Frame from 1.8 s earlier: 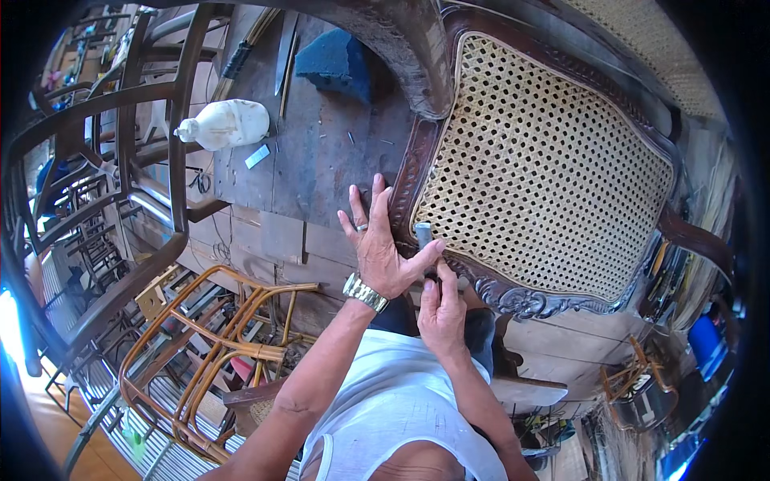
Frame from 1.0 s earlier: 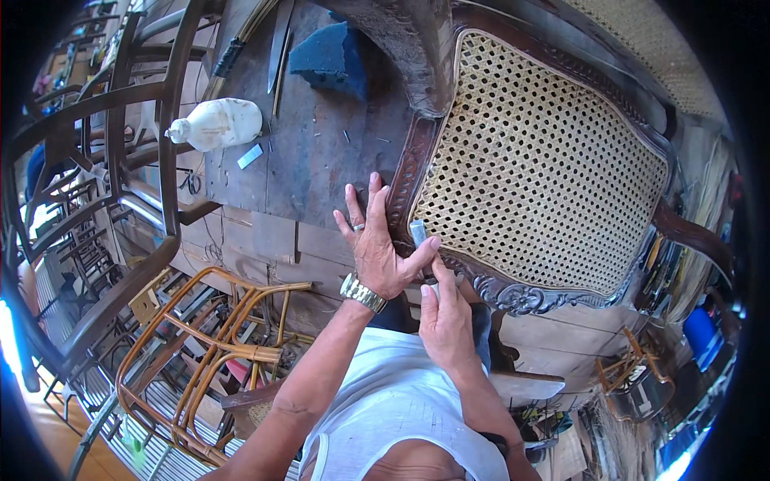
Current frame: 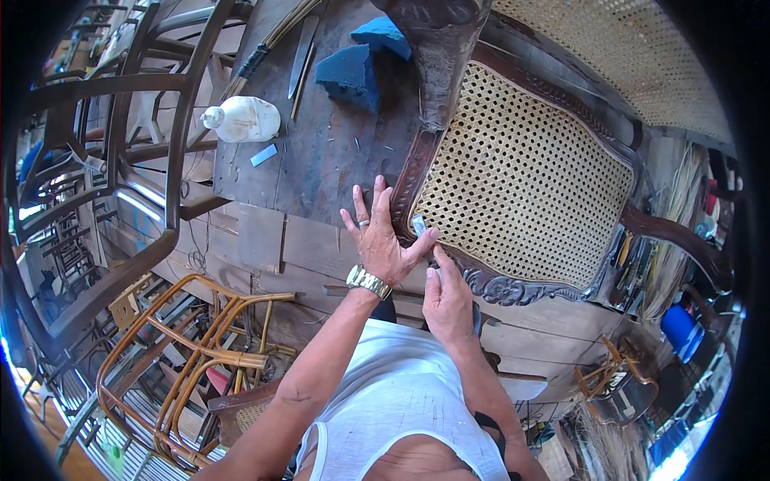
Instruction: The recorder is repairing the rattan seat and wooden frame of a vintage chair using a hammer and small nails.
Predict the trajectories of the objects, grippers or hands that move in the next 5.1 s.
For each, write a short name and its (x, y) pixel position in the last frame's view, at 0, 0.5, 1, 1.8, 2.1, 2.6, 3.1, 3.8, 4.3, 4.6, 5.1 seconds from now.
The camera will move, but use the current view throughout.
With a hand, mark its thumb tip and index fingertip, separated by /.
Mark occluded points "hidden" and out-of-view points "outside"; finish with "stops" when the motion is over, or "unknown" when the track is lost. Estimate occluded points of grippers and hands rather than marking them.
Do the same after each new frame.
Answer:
utility knife with pale handle: (422, 233) (419, 232) (418, 232) (431, 245) (456, 244) (466, 270) (472, 275) (505, 311) (606, 305) (647, 264) (645, 252)
right hand: (431, 273)/(438, 249) (432, 270)/(438, 246) (436, 260)/(439, 231) (440, 261)/(445, 234) (459, 264)/(465, 238) (454, 282)/(465, 260) (457, 281)/(469, 261) (480, 311)/(490, 296) (569, 304)/(575, 297) (632, 267)/(641, 259) (620, 243)/(626, 243)

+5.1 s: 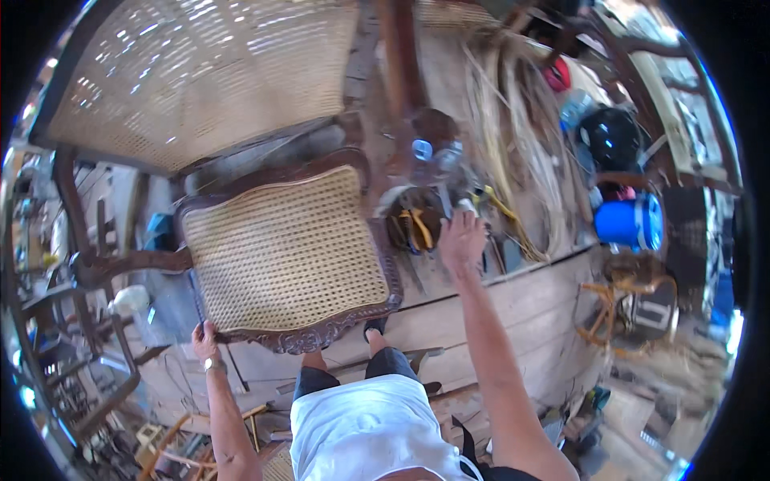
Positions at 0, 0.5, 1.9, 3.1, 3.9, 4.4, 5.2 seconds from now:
small claw hammer: hidden (488, 182) (359, 326) (337, 327) (324, 326) (319, 325) (311, 341)
small nail: hidden hidden (191, 288) (214, 317) (214, 315) (214, 314) hidden
left hand: (206, 320)/(203, 320) (228, 310)/(221, 312) (196, 287)/(193, 285) (221, 317)/(215, 316) (220, 315)/(216, 314) (220, 315)/(216, 314) (213, 320)/(209, 315)
right hand: (447, 221)/(457, 215) (482, 197)/(488, 194) (358, 349)/(363, 350) (336, 350)/(343, 352) (326, 351)/(331, 351) (321, 349)/(327, 350) (312, 358)/(322, 356)

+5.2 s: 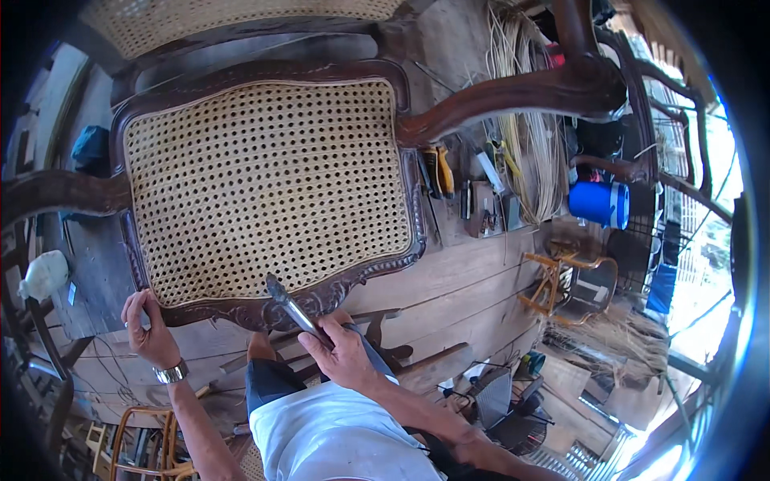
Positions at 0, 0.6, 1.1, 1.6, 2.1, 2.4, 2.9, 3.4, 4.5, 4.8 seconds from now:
small claw hammer: (296, 313) (320, 304) (345, 286) (259, 292) (192, 293) (189, 290) (230, 277) (252, 303) (267, 296) (322, 312)
left hand: (149, 298)/(144, 292) (145, 297)/(138, 292) (168, 314)/(153, 302) (195, 335)/(166, 301) (209, 331)/(174, 294) (209, 329)/(176, 294) (201, 335)/(172, 299) (165, 293)/(158, 290) (166, 307)/(151, 295) (189, 316)/(169, 283)
right hand: (302, 338)/(314, 332) (330, 327)/(340, 324) (348, 314)/(349, 318) (277, 323)/(272, 297) (225, 309)/(189, 296) (224, 308)/(185, 292) (253, 308)/(238, 279) (271, 332)/(263, 305) (286, 324)/(276, 297) (339, 336)/(330, 309)

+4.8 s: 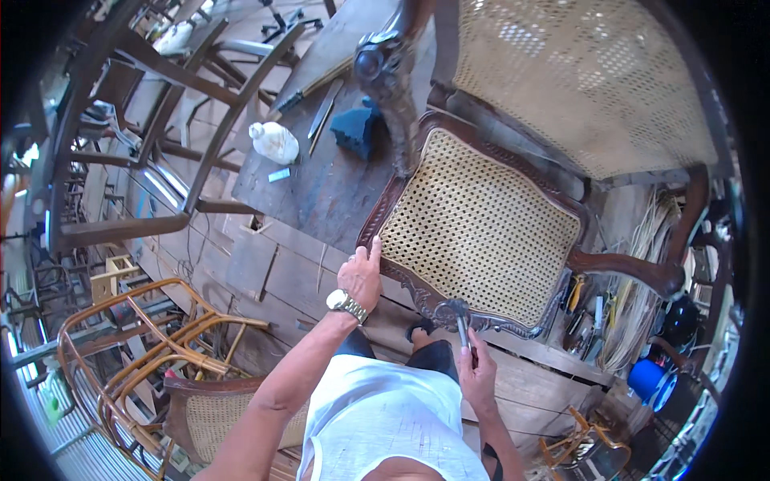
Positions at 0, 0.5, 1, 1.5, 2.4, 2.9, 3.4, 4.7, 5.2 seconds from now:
small claw hammer: (463, 329) (513, 351) (525, 373) (527, 368) (462, 315) (449, 311) (447, 307) (450, 305) (447, 299)
left hand: (368, 268)/(375, 238) (359, 237)/(358, 231) (460, 310)/(477, 295) (504, 319)/(517, 305) (373, 254)/(367, 247) (370, 245)/(368, 238) (377, 236)/(372, 231) stops
right hand: (462, 351)/(469, 331) (507, 372)/(517, 358) (517, 388)/(525, 378) (516, 385)/(524, 375) (468, 336)/(471, 314) (455, 332)/(457, 311) (452, 329)/(454, 311) (457, 326)/(458, 308) (454, 320)/(456, 299)

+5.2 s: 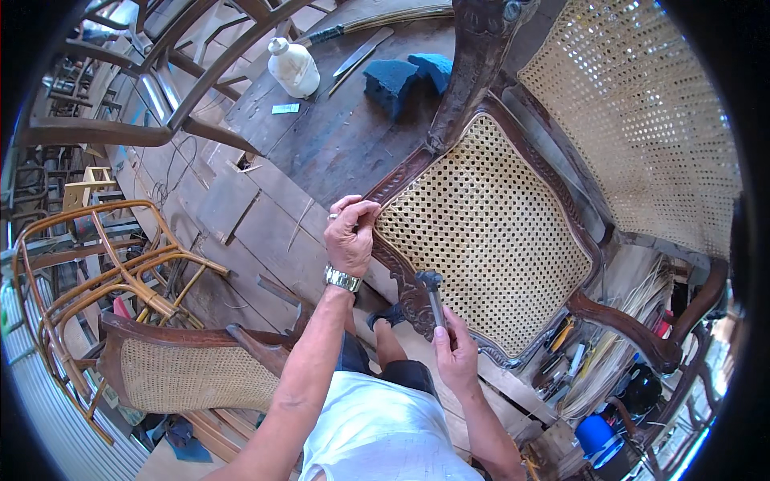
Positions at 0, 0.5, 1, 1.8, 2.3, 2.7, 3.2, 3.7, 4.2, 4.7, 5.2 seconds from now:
small claw hammer: (436, 304) (428, 268) (429, 262) (425, 271) (425, 272) (416, 240) (400, 223) (407, 225) (406, 227) (420, 229) (409, 218)
left hand: (376, 211)/(373, 205) (377, 211)/(376, 205) (377, 214)/(377, 207) (375, 214)/(374, 208) (376, 213)/(373, 207) (378, 212)/(362, 192) (381, 215)/(366, 189) (381, 215)/(370, 190) (384, 215)/(369, 191) (377, 221)/(351, 191) (380, 220)/(369, 201)
right hand: (438, 330)/(445, 307) (436, 296)/(441, 268) (435, 290)/(441, 264) (429, 298)/(437, 274) (430, 300)/(437, 274) (423, 279)/(428, 244) (419, 261)/(415, 226) (421, 266)/(416, 229) (419, 264)/(417, 231) (433, 263)/(432, 227) (427, 260)/(418, 223)

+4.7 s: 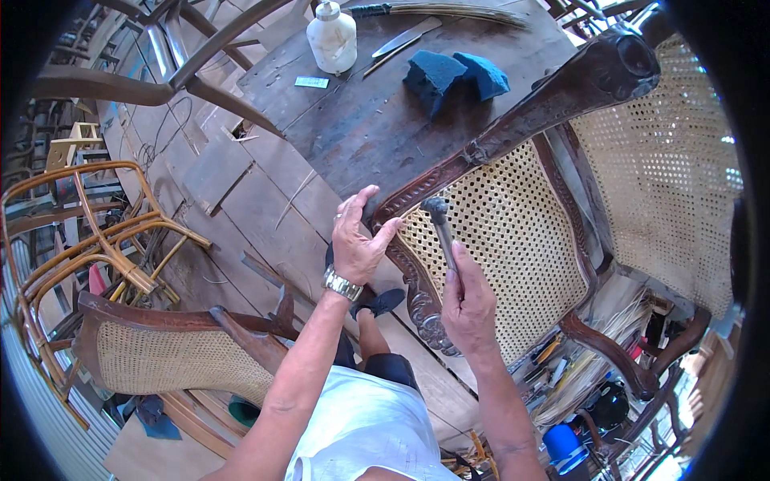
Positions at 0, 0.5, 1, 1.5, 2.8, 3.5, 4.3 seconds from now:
left hand: (395, 221)/(372, 186) (398, 221)/(388, 199) stops
right hand: (452, 275)/(461, 241) (448, 272)/(449, 235) (451, 280)/(453, 242) (445, 277)/(444, 242) (451, 274)/(450, 234) (447, 272)/(442, 236) (447, 272)/(443, 235)

